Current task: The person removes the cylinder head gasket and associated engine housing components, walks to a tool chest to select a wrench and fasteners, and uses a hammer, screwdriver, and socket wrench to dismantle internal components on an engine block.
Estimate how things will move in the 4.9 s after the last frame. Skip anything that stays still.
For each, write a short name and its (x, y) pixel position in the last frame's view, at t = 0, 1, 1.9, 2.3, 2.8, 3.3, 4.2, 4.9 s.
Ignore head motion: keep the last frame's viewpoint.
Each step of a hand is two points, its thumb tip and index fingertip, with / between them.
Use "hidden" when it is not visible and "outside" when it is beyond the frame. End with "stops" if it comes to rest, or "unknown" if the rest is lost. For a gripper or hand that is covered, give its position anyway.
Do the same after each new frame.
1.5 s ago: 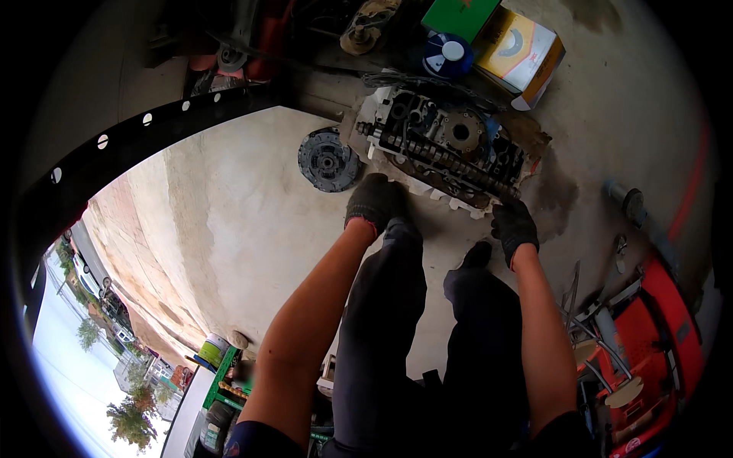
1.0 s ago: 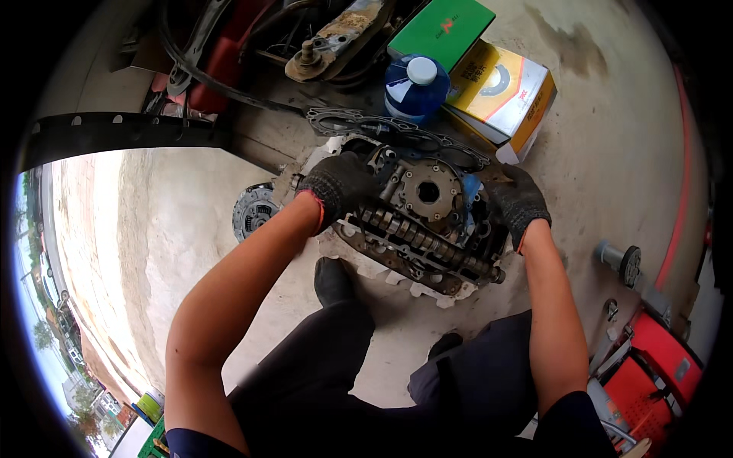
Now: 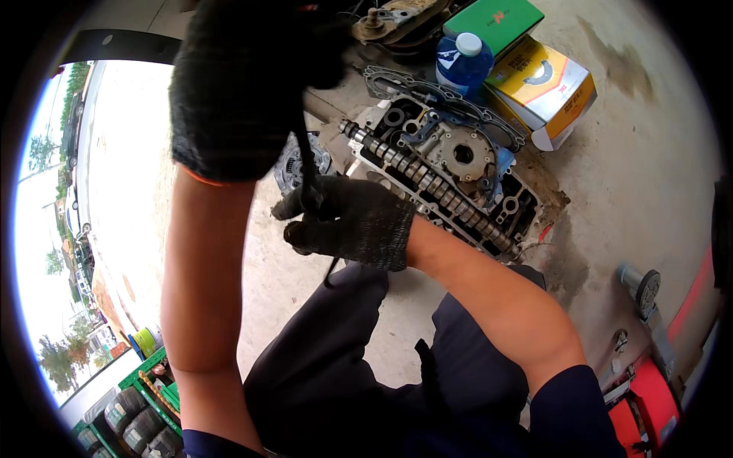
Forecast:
black rubber gasket: (309, 177) (396, 169) (297, 145) (245, 148) (242, 175) (246, 172) (255, 166) (256, 139)
metal cylinder head gasket: (444, 101) (444, 101) (406, 65) (298, 134) (280, 156) (297, 148) (284, 172) (261, 147)
black manifold gasket: hidden hidden hidden hidden hidden (260, 133) (215, 188) (206, 177)
left hand: (250, 25)/outside (400, 187)/(404, 145) (306, 161)/(303, 172) (284, 154)/(301, 157) (280, 173)/(289, 185) (301, 168)/(300, 156) (246, 200)/(263, 191) (255, 178)/(265, 176)
right hand: (300, 235)/(298, 214) (410, 181)/(396, 163) (496, 119)/(496, 116) (385, 201)/(381, 184) (408, 69)/(413, 68) (343, 191)/(346, 184) (345, 235)/(333, 233) (393, 108)/(369, 118)

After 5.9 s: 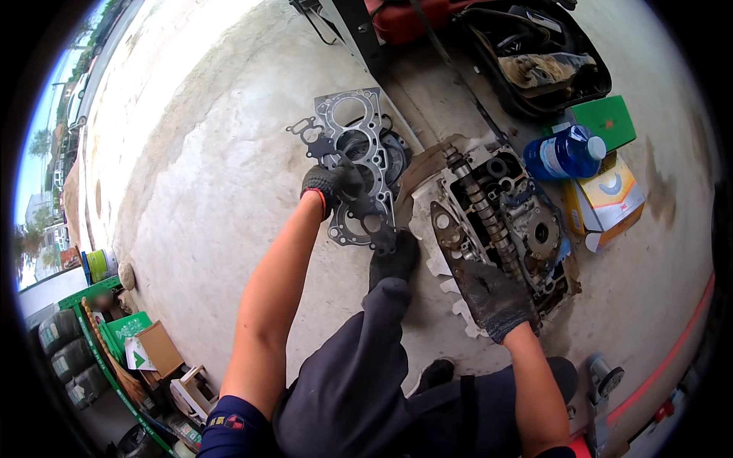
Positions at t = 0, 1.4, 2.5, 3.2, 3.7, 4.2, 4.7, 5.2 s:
metal cylinder head gasket: (359, 163) (356, 129) stops
black manifold gasket: (325, 153) (316, 138) stops
oil pump housing with blue sealant: (541, 234) (552, 224) (362, 197) (391, 209) stops
steel camshaft: (486, 220) (486, 220) (486, 220) (492, 232) (496, 241) (442, 279) (459, 289) (449, 274)
left hand: (346, 166)/(343, 177) (538, 183)/(533, 153) (329, 158)/(331, 143) (445, 156)/(455, 142) (440, 155)/(455, 144) (421, 206)/(414, 199) (432, 204)/(426, 200) (506, 313)/(525, 287)
right hand: (469, 278)/(470, 267) (552, 261)/(546, 254) (391, 243)/(392, 239) (523, 295)/(533, 288) (516, 307)/(530, 295) (460, 351)/(468, 346) (478, 344)/(481, 343) (530, 282)/(510, 268)

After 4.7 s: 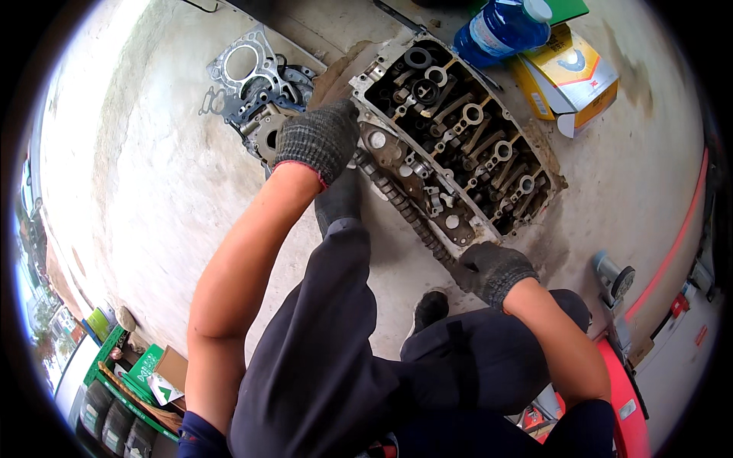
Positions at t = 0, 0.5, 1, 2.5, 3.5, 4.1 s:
steel camshaft: (407, 210) (435, 236) stops
left hand: (352, 121)/(348, 119) (479, 226)/(496, 188) (406, 204)/(425, 189) outside/(223, 443) outside outside
right hand: (461, 269)/(466, 266) (500, 180)/(471, 168) (475, 135)/(451, 129) outside outside outside

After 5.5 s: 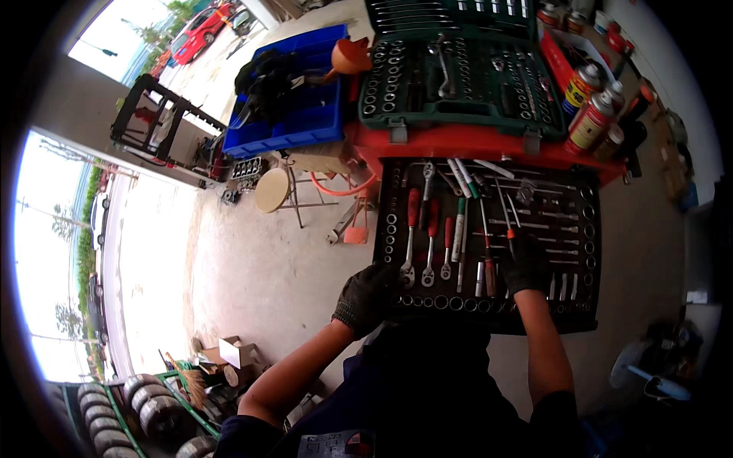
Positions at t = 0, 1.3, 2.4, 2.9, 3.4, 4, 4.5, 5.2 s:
orange-handled screwdriver: (510, 231) hidden (217, 263) (200, 291) (189, 237) (221, 169) (223, 169) (215, 183)
small wooden stool with white top: (236, 352) (236, 352) (236, 352) (236, 354) (204, 278) (223, 234) hidden hidden
left hand: (407, 289)/(405, 275) (306, 350)/(309, 348) (231, 348)/(234, 348) (246, 354)/(248, 353) (210, 283)/(213, 284) (233, 240)/(235, 243) (233, 209)/(237, 209) (216, 187)/(217, 187)
right hand: (509, 249)/(518, 232) (433, 211)/(447, 200) (219, 270)/(219, 267) (195, 298)/(198, 293) (187, 245)/(189, 241) (220, 181)/(222, 179) (223, 177)/(224, 170) (214, 184)/(217, 182)

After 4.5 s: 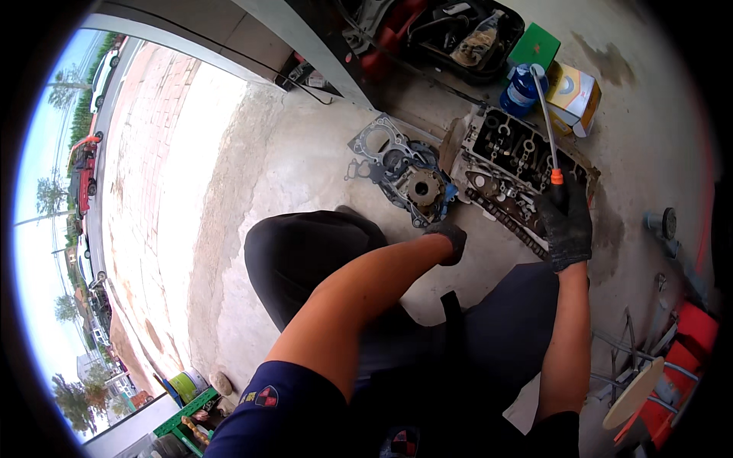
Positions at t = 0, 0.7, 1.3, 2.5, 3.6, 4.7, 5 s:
orange-handled screwdriver: (554, 164) (464, 172) (444, 205) (443, 212) (439, 209) (434, 209) (432, 206)
left hand: (449, 257)/(451, 251) (408, 148)/(407, 145) (407, 155)/(406, 136) (438, 157)/(442, 138) (456, 193)/(465, 197) (478, 234)/(485, 219) (472, 238)/(475, 223)
right hand: (544, 205)/(558, 177) (472, 182)/(471, 168) (452, 210)/(454, 200) (448, 216)/(452, 206) (461, 208)/(469, 201) (449, 208)/(449, 204) (460, 192)/(457, 194)

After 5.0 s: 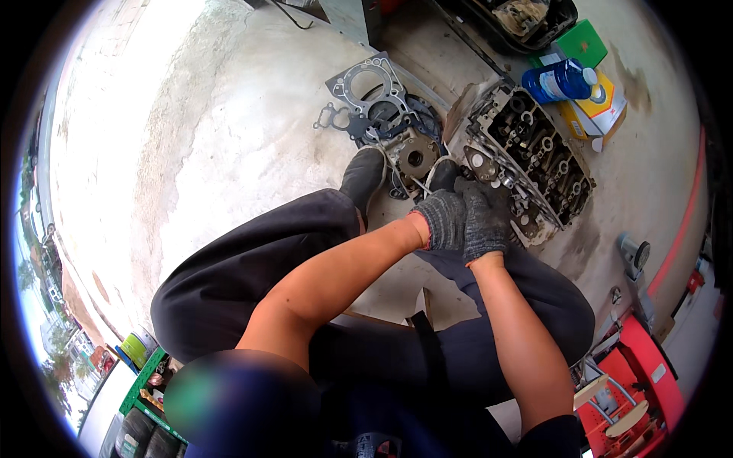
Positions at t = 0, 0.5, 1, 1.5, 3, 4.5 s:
orange-handled screwdriver: (426, 189) (418, 183) (427, 194) (447, 200) (433, 152) (428, 141)
left hand: (464, 235)/(470, 217) (480, 218)/(486, 191) (467, 251)/(476, 226) (499, 245)/(498, 232) (490, 194)/(498, 176) (490, 166)/(490, 144)
right hand: (470, 187)/(463, 186) (437, 201)/(437, 188) (464, 195)/(465, 194) (492, 194)/(489, 193) (486, 140)/(481, 143) (454, 133)/(457, 127)

